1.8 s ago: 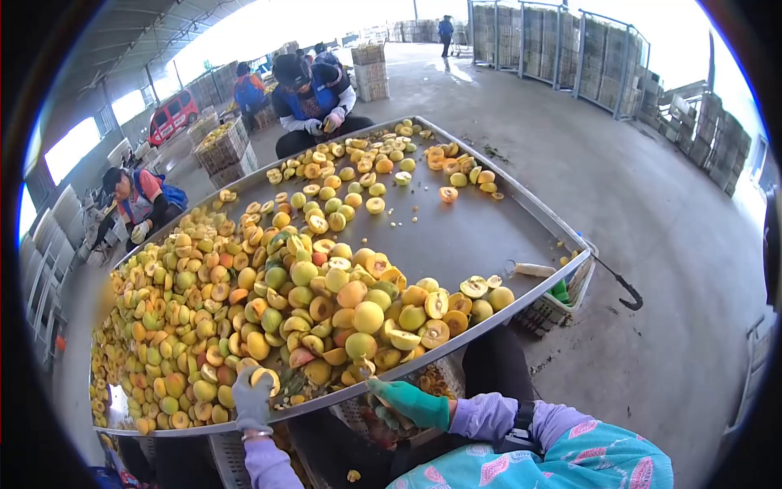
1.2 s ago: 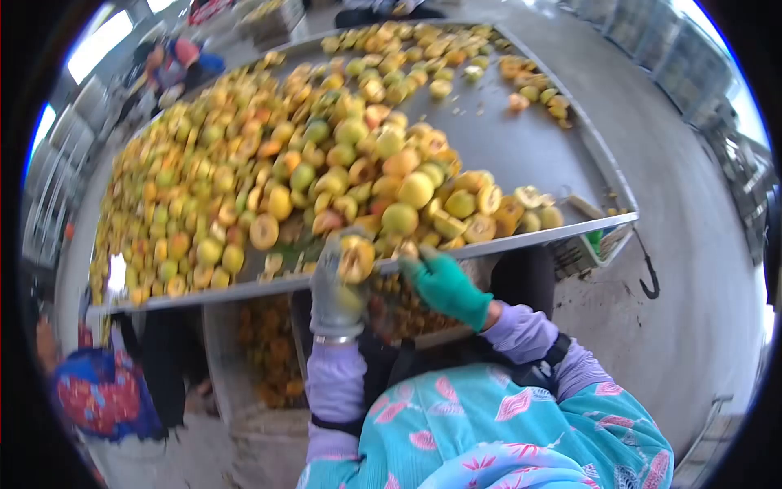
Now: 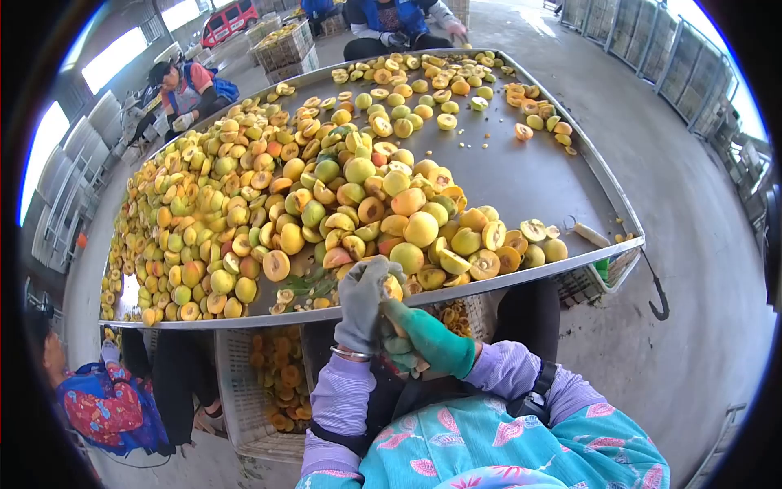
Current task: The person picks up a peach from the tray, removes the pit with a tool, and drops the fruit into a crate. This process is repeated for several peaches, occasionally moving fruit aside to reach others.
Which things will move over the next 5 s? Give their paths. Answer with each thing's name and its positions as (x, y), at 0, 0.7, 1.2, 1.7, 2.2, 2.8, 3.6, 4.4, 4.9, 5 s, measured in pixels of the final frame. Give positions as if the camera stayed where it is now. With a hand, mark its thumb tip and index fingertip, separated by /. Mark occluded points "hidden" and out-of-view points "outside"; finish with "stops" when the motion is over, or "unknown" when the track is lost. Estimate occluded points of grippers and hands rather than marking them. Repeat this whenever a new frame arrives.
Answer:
wooden-handled pitting tool: (401, 330) (407, 333) (419, 359) (370, 302) (391, 301) (388, 311) (420, 353) (394, 285) (398, 286) (395, 304)
yellow peach half: (391, 289) (390, 304) hidden hidden hidden hidden hidden hidden hidden hidden
yellow peach half: (276, 265) (276, 265) (276, 265) (318, 284) (375, 298) (388, 293) hidden hidden hidden hidden
blushed orange peach half: (337, 257) (337, 257) (337, 257) (337, 257) (337, 257) (337, 257) (337, 257) (374, 289) (372, 296) (381, 294)
left hand: (379, 259)/(396, 272) (407, 284)/(414, 285) (272, 289)/(266, 293) (323, 282)/(314, 264) (383, 290)/(374, 272) (372, 273)/(385, 274) (287, 284)/(275, 282) (374, 287)/(375, 270) (382, 294)/(376, 276) (387, 292)/(378, 274)
right hand: (390, 301)/(389, 334) (393, 295)/(391, 327) (408, 332)/(406, 356) (370, 311)/(376, 318) (387, 311)/(392, 318) (387, 307)/(382, 332) (409, 330)/(407, 351) (386, 296)/(398, 298) (390, 293)/(397, 296) (391, 305)/(398, 309)

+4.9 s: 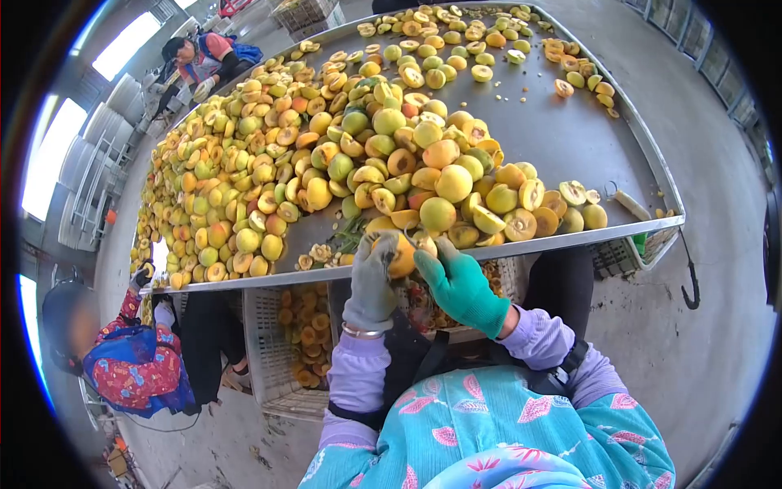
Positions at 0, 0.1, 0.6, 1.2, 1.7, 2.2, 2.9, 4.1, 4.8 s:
wooden-handled pitting tool: (425, 244) (422, 264) (426, 259) (433, 269) (417, 285) (440, 301) (415, 255) (421, 285) (436, 242)
blushed orange peach half: (397, 254) (408, 252) (415, 249) (434, 243) (414, 244) hidden hidden hidden hidden
yellow peach half: hidden hidden hidden hidden hidden (371, 178) (399, 247) (412, 250) hidden
yellow peach half: hidden hidden hidden hidden hidden hidden (356, 222) (356, 222) (363, 207)
left hand: (408, 253)/(403, 233) (414, 251)/(404, 231) (397, 234)/(408, 231) (427, 212)/(443, 228) (398, 213)/(424, 223) (374, 212)/(378, 193) (398, 236)/(404, 228) (390, 232)/(417, 234) (374, 208)/(364, 194)
right hand: (416, 252)/(424, 255) (417, 265)/(425, 269) (421, 263)/(424, 276) (434, 252)/(426, 296) (414, 253)/(411, 292) (435, 278)/(435, 307) (408, 265)/(418, 267) (421, 260)/(420, 293) (428, 253)/(432, 268)

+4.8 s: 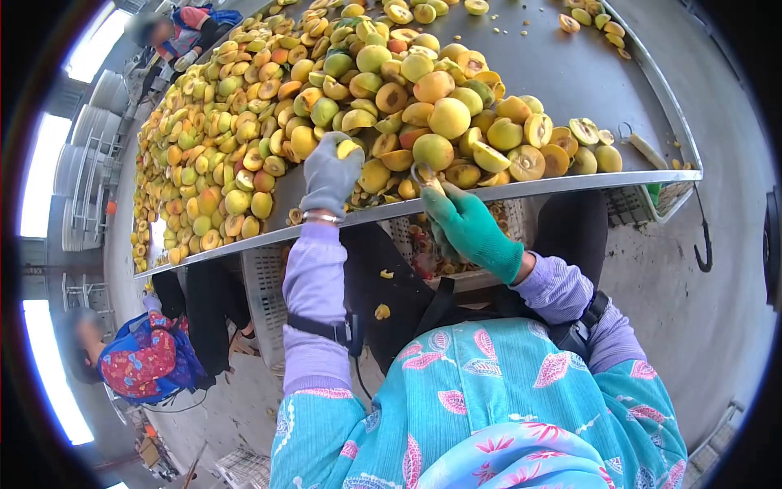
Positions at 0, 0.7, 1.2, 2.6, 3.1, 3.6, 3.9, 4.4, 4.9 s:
wooden-handled pitting tool: (430, 183) (400, 203) (428, 261) (404, 191) (407, 213) (421, 252) (415, 250) (479, 194) (430, 192)
yellow peach half: (348, 150) (388, 190) hidden hidden hidden hidden hidden hidden hidden
yellow peach half: hidden hidden hidden (387, 191) (396, 206) (407, 193) (348, 219) hidden hidden
yellow peach half: hidden hidden hidden hidden hidden hidden hidden (428, 142) (408, 187)
left hand: (361, 150)/(350, 137) (355, 174)/(380, 162) (413, 163)/(423, 177) (398, 189)/(384, 158) (413, 199)/(408, 182) (385, 165)/(409, 170) (312, 201)/(342, 192) (432, 149)/(430, 127) (427, 181)/(416, 163)
right hand: (420, 196)/(427, 213) (394, 214)/(398, 213) (410, 212)/(406, 255) (397, 203)/(408, 211) (404, 221)/(410, 235) (407, 208)/(405, 259) (416, 217)/(427, 265) (478, 197)/(468, 227) (422, 204)/(428, 210)

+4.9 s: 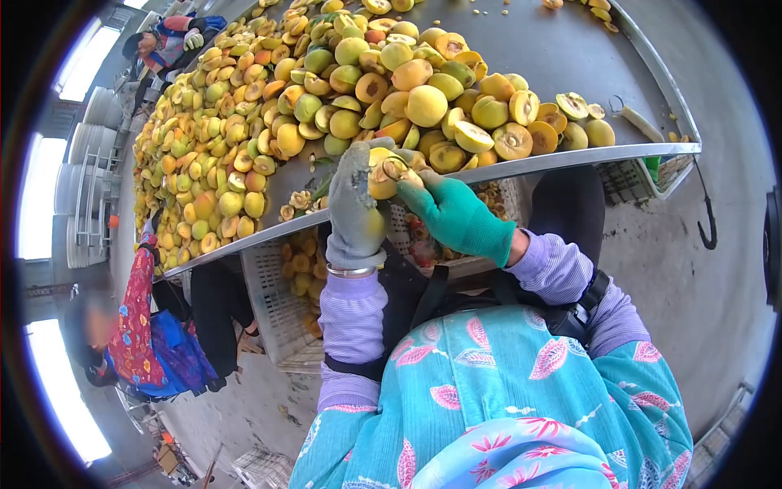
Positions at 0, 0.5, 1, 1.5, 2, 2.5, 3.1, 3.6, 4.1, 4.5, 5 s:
wooden-handled pitting tool: (408, 177) (421, 200) (433, 223) (445, 244) (460, 205) (425, 128) (404, 156) (407, 180) (400, 199) (399, 208) (409, 205)
yellow peach half: (384, 174) (391, 169) (403, 171) hidden hidden hidden hidden hidden hidden hidden hidden
yellow peach half: hidden hidden hidden hidden hidden hidden (357, 142) (375, 176) (389, 180) (395, 173) (408, 153)
left hand: (402, 166)/(390, 149) (381, 161)/(378, 147) (381, 152)/(404, 151) (285, 223)/(275, 222) (384, 161)/(368, 141) (370, 141)/(370, 127) (378, 147)/(372, 130) (353, 159)/(375, 146) (358, 154)/(381, 159) (374, 141)/(397, 152) (395, 117)/(416, 137)
right hand: (400, 190)/(409, 196) (387, 197)/(392, 238) (401, 169)/(411, 218) (427, 221)/(433, 255) (452, 176)/(447, 218) (427, 125)/(421, 153) (401, 163)/(412, 165) (405, 197)/(420, 184) (392, 205)/(398, 215) (392, 188)/(390, 229) (402, 162)/(394, 212)

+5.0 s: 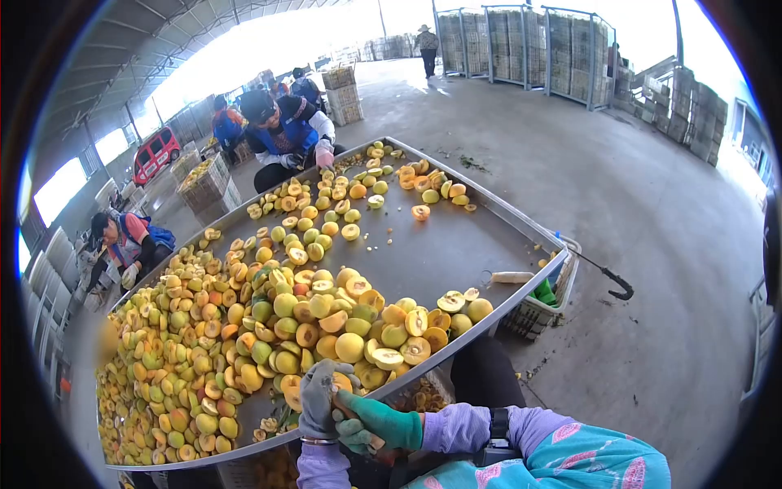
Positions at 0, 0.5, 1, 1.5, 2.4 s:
wooden-handled pitting tool: (351, 413) (382, 436) (414, 415) (443, 393) (706, 141)
yellow peach half: (341, 383) (274, 459) hidden hidden hidden
yellow peach half: (296, 396) (296, 396) (299, 385) (279, 364) (705, 100)
left hand: (328, 362)/(343, 371) (262, 440)/(264, 437) (308, 399)/(290, 397) (282, 388)/(263, 374) (701, 120)/(696, 121)
right hand: (339, 389)/(342, 419) (372, 417)/(379, 438) (389, 416)/(385, 423) (438, 388)/(437, 412) (709, 134)/(707, 152)

